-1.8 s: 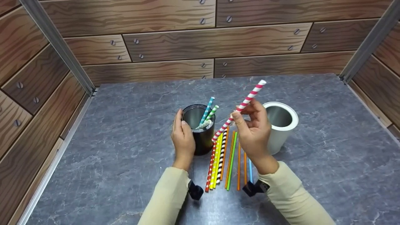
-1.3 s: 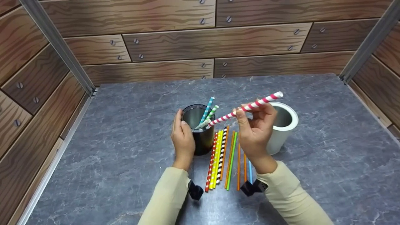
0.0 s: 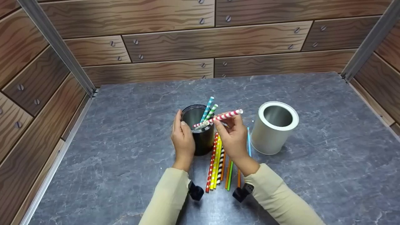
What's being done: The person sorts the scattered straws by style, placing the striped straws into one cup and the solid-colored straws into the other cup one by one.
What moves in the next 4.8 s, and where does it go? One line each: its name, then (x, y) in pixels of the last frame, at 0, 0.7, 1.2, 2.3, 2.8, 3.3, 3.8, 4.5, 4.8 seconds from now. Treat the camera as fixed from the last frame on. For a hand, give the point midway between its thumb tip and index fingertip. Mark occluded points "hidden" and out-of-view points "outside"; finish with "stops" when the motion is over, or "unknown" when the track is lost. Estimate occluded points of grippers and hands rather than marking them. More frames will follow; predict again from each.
pink and white striped straw: (217, 118) (200, 123) stops
black and white striped straw: (221, 160) (221, 160) (221, 160) (221, 160) (221, 156) (220, 155) (220, 156) (222, 153) (223, 151)
right hand: (225, 121) (228, 123) (235, 129) (228, 146) (227, 147) (225, 145) (226, 146) (228, 144) (229, 142)

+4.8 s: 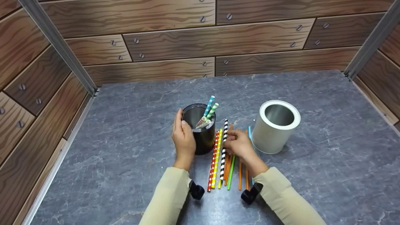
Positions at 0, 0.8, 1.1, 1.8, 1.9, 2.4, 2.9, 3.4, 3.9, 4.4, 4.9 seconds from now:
black and white striped straw: (224, 150) (227, 141) (228, 136) (231, 122) (232, 119) (237, 108) (244, 103) (238, 106) (230, 109) (219, 115) (212, 117)
right hand: (230, 141) (233, 131) (235, 127) (239, 114) (240, 113) (246, 105) (253, 103) (249, 106) (240, 110) (226, 117) (224, 120)

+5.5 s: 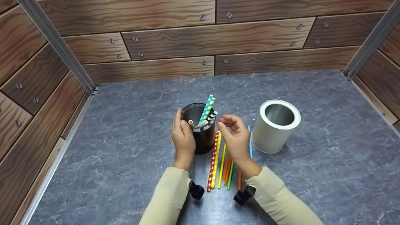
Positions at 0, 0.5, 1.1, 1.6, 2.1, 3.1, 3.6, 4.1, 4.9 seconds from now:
red straw with white dots: (213, 161) (213, 161) (213, 161) (213, 161) (213, 161) (222, 160) stops
yellow and white striped straw: (216, 159) (216, 159) (216, 159) (216, 159) (216, 161) (226, 162) stops
right hand: (227, 123) (225, 132) (221, 143) (222, 147) (221, 151) (228, 152) stops

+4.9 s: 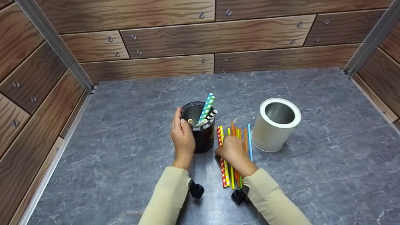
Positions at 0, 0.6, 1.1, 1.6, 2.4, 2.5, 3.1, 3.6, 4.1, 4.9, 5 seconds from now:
red straw with white dots: (221, 158) (225, 155) (226, 152) (227, 149) (228, 138) (229, 136) (234, 123) (242, 111) (242, 110) (222, 117) (219, 119)
right hand: (227, 152) (230, 147) (231, 143) (232, 140) (233, 128) (233, 126) (240, 113) (252, 105) (255, 107) (230, 119) (227, 120)

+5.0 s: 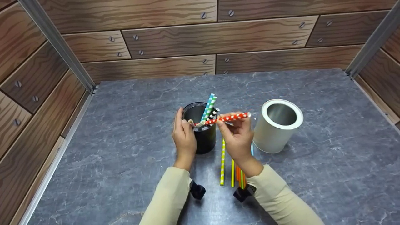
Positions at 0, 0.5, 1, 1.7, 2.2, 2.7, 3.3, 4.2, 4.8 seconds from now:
red straw with white dots: (221, 120) (213, 123) (208, 124) stops
right hand: (229, 121) (220, 125) (220, 126) (225, 132) (227, 137) (226, 142) (226, 146) (223, 151) (226, 149)

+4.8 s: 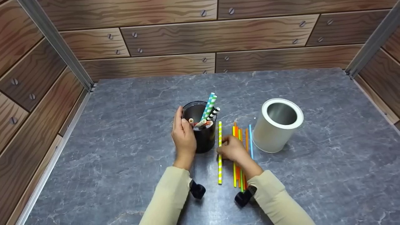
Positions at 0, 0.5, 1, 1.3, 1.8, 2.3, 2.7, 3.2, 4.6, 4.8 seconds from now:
yellow and white striped straw: (220, 153) (221, 151) (224, 144) (226, 138) (231, 129) (237, 119) (240, 111) (246, 111) (210, 119) (207, 122)
right hand: (226, 148) (227, 146) (230, 139) (232, 134) (237, 125) (242, 117) (246, 110) (254, 110) (216, 119) (216, 119)

